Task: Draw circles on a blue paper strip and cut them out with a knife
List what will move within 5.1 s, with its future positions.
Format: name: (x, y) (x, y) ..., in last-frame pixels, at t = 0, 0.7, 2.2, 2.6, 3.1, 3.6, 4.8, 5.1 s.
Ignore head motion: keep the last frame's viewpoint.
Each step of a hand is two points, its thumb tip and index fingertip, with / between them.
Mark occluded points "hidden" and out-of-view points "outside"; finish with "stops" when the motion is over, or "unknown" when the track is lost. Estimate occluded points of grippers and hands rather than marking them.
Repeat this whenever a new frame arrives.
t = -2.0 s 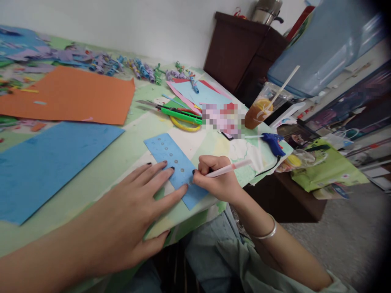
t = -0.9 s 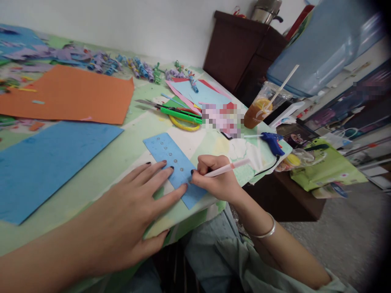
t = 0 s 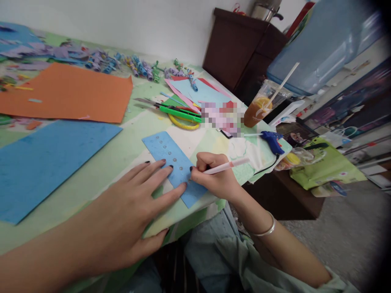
white and pink pen: (219, 168) (219, 169) (221, 167) (219, 169) (219, 168) (219, 168) (231, 174) (234, 183)
right hand: (193, 172)/(208, 175) (192, 171)/(207, 176) (195, 169)/(210, 174) (191, 173)/(207, 178) (194, 172)/(209, 175) (193, 171)/(208, 175) (203, 173)/(210, 175) (210, 177)/(229, 188)

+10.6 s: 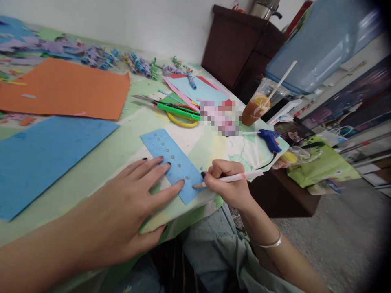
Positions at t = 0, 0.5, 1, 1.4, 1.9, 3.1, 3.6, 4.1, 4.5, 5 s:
white and pink pen: (229, 179) (229, 178) (230, 177) (229, 179) (228, 179) (230, 179) (229, 178) (250, 163) (259, 137) (217, 127)
left hand: (159, 217)/(185, 187) (159, 217)/(185, 187) (162, 218)/(184, 186) (162, 218)/(184, 186) (158, 217)/(184, 186) (159, 218)/(184, 186) (159, 218)/(185, 186) (159, 218)/(185, 186) (172, 219)/(170, 185) (166, 198)/(157, 194)
right hand: (203, 175)/(226, 184) (204, 174)/(225, 183) (207, 174)/(228, 183) (205, 175)/(228, 183) (204, 174)/(225, 185) (207, 175)/(227, 183) (204, 174)/(225, 184) (229, 152)/(233, 156) (245, 134)/(241, 131) (218, 129)/(211, 130)

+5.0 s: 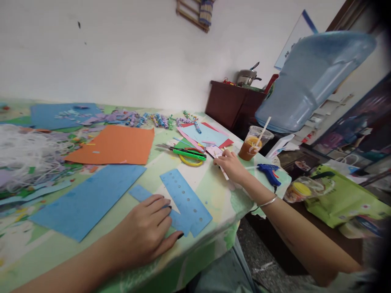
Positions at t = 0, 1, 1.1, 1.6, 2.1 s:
white and pink pen: (218, 164) (184, 155) (187, 155) (182, 163) (184, 162)
small translucent pen cap: hidden (154, 175) (156, 176) (160, 182) (160, 181)
left hand: (179, 228)/(171, 225) (157, 175)/(159, 177) (158, 176)/(159, 179) (164, 182)/(163, 186) (165, 182)/(163, 186)
right hand: (219, 166)/(214, 167) (180, 144)/(160, 153) (184, 140)/(167, 161) (171, 153)/(166, 171) (174, 151)/(169, 170)

